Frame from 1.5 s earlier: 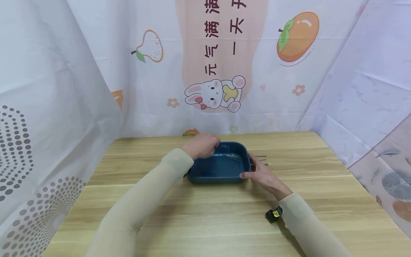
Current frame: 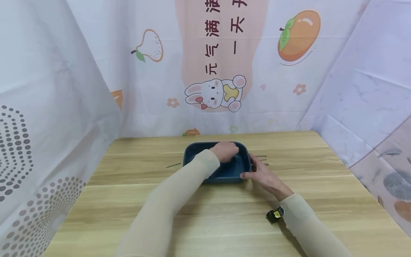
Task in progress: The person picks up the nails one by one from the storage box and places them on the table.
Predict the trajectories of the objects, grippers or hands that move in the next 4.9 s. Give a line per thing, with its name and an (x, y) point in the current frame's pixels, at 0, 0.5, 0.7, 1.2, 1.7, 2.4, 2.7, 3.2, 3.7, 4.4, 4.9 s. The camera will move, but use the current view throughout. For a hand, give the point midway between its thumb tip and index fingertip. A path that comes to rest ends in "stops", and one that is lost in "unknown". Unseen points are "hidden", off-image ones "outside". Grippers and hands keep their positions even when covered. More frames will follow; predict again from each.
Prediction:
thin metal nail: hidden hidden hidden hidden hidden (234, 153) (230, 152) (223, 150) (212, 152) (198, 155) (190, 158)
left hand: (232, 157) (235, 160) (235, 160) (236, 161) (236, 160) (230, 155) (227, 152) (220, 152) (210, 154) (193, 159) (183, 159)

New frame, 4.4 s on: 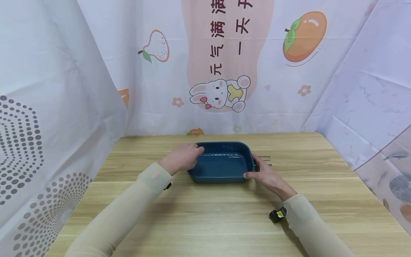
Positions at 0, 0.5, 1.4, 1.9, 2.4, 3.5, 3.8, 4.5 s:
thin metal nail: (202, 153) (194, 157) (181, 162) (179, 165) stops
left hand: (197, 158) (187, 157) (176, 165) (176, 168) (175, 168) (182, 153) (194, 149) (217, 148)

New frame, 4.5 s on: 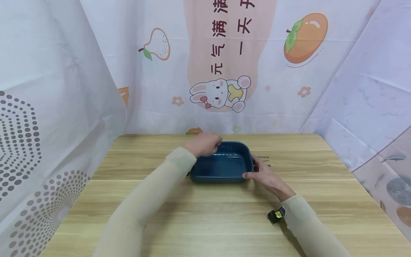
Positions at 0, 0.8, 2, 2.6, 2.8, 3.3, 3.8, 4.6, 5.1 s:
thin metal nail: hidden hidden hidden hidden hidden (235, 153) (224, 152) (203, 155) (193, 157)
left hand: (216, 148) (230, 152) (239, 159) (238, 159) (239, 158) (232, 156) (221, 155) (199, 160) (185, 161)

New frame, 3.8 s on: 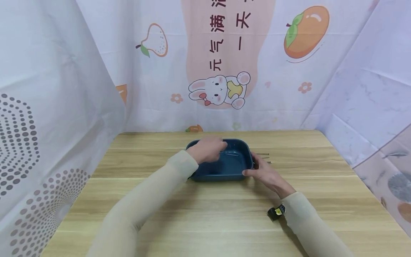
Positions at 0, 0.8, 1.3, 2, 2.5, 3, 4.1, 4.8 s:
thin metal nail: (223, 150) (202, 153) (192, 155) (179, 159) (179, 160) (179, 160) (176, 160) (176, 160)
left hand: (220, 153) (198, 158) (184, 159) (172, 162) (173, 166) (175, 166) (178, 157) (199, 146)

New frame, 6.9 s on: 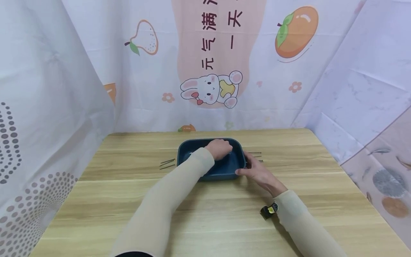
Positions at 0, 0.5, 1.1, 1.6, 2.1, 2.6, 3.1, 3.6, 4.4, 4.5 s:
thin metal nail: hidden hidden hidden (228, 150) (220, 150) (211, 150) (203, 153) (192, 160) (173, 161) (172, 161)
left hand: (226, 154) (228, 156) (227, 155) (225, 154) (217, 152) (207, 153) (198, 155) (186, 161) (169, 164) (166, 165)

